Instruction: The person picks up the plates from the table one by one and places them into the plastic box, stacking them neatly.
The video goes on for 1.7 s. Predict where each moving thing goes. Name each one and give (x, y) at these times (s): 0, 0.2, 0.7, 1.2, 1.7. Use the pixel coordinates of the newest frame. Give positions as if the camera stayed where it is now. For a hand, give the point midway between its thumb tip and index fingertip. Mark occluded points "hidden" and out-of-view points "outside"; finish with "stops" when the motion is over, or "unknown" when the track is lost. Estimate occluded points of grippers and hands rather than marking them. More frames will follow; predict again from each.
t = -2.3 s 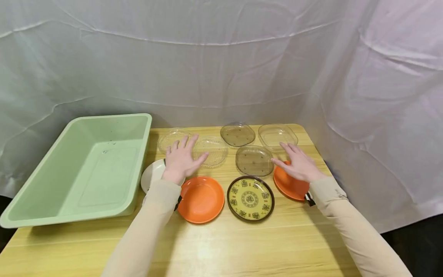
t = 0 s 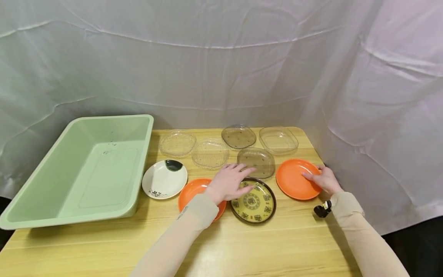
orange plate: (299, 179) (299, 178) (296, 172) (277, 166) (252, 161)
left hand: (257, 177) (254, 176) (247, 175) (236, 167) (215, 156)
right hand: (309, 171) (306, 170) (306, 168) (288, 162) (264, 155)

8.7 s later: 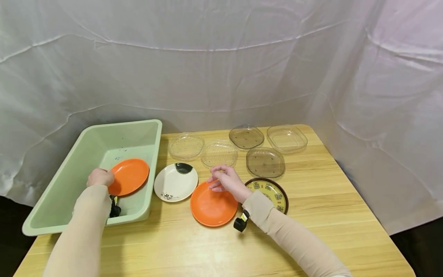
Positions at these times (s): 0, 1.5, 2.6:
orange plate: (128, 177) (127, 177) (117, 177)
right hand: (212, 173) (223, 168) unknown

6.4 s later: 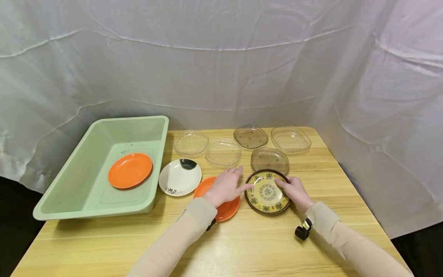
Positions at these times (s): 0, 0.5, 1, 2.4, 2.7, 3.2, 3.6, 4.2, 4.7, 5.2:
yellow patterned plate with brown rim: (268, 192) (266, 188) (262, 178) (236, 169) (234, 168) (232, 168) (227, 163) (212, 147) (188, 135) (163, 135)
left hand: (248, 175) (244, 166) (237, 157) (225, 154) (224, 154) (221, 153) (216, 150) (200, 135) (175, 124) (150, 126)
right hand: (275, 180) (276, 177) (274, 170) (250, 163) (247, 162) (246, 163) (245, 160) (243, 159) (231, 165) (219, 167)

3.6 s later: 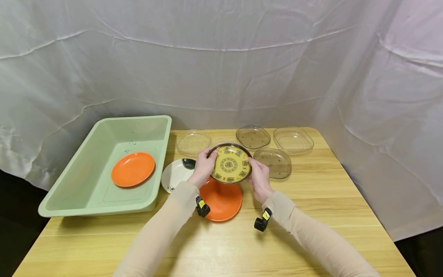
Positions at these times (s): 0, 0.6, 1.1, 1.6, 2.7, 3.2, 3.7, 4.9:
yellow patterned plate with brown rim: (229, 163) (215, 147) (191, 135) (166, 134) (130, 155) (130, 162) hidden hidden
left hand: (219, 150) (203, 135) (178, 124) (153, 125) (114, 149) (113, 155) unknown
right hand: (247, 160) (245, 159) (233, 165) (222, 167) (171, 180) (153, 193) (152, 197) (153, 197)

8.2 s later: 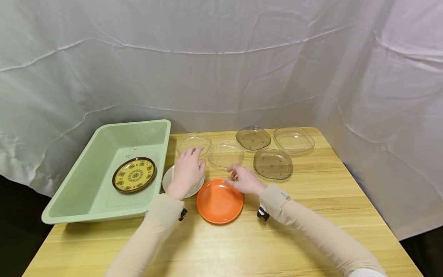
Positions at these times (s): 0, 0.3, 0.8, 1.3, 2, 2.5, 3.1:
orange plate: (220, 202) (220, 202) (219, 202) (221, 200) (224, 199) (230, 196) (236, 192)
left hand: (205, 153) (205, 160) (205, 163) (208, 165) (209, 165) (209, 165) (212, 164)
right hand: (227, 177) (226, 181) (230, 186) (233, 187) (236, 188) (241, 182) (245, 176)

